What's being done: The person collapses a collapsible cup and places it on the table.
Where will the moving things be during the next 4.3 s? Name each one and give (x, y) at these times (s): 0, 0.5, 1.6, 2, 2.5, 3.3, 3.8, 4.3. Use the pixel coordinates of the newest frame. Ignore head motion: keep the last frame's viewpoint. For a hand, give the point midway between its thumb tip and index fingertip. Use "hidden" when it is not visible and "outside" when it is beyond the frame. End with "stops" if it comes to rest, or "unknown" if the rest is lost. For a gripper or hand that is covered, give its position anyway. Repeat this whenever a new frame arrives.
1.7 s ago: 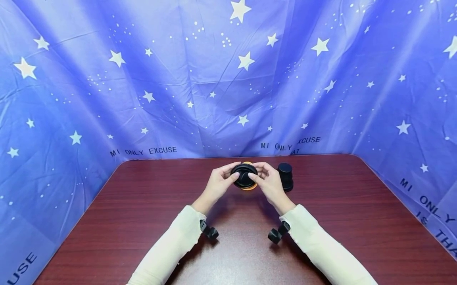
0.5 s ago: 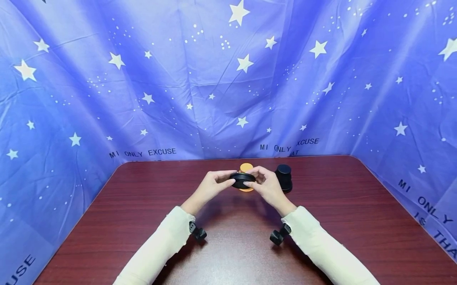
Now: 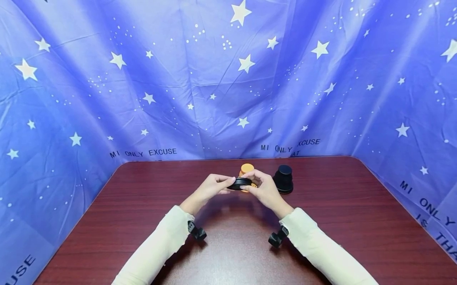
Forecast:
black collapsible cup: (239, 184) (234, 180) (227, 182) (215, 176) (212, 178) (213, 183) stops
orange collapsible cup: (247, 173) (247, 173) (247, 173) (247, 173) (247, 173) (246, 177) (247, 177) (239, 180)
left hand: (239, 181) (233, 176) (228, 181) (215, 175) (211, 176) (215, 182) (214, 175) (228, 169)
right hand: (245, 184) (248, 174) (240, 183) (255, 174) (256, 176) (251, 176) (253, 177) (245, 179)

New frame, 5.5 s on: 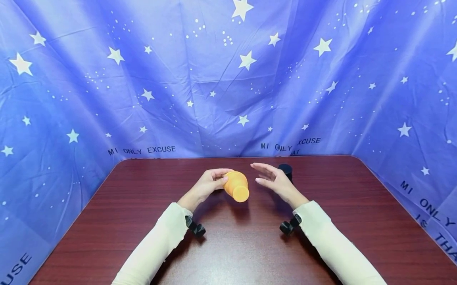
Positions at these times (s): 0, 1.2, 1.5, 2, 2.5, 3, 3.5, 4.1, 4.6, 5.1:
right hand: (257, 173) (246, 182) (246, 180) (248, 174) (249, 174) (246, 177) (245, 182) (248, 178) (246, 179) (243, 181)

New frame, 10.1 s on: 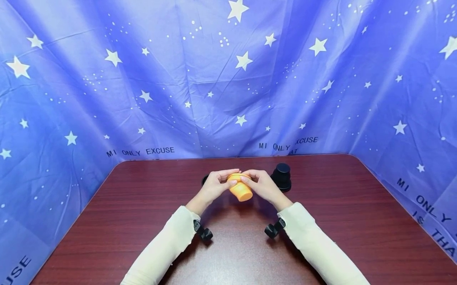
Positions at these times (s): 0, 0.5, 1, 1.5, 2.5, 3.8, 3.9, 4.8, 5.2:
right hand: (243, 179) (246, 175) (247, 171) (244, 175) (250, 170) (247, 171) (247, 172) (245, 175) (245, 177)

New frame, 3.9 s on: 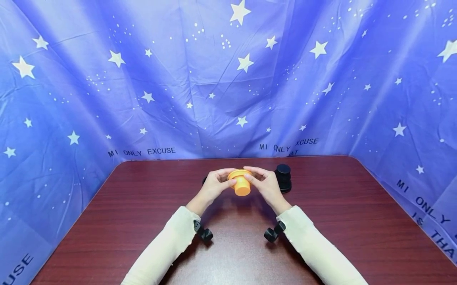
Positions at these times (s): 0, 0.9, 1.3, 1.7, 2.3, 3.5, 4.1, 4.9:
right hand: (248, 172) (246, 175) (246, 177) (249, 172) (251, 170) (247, 173) (247, 175) (247, 182)

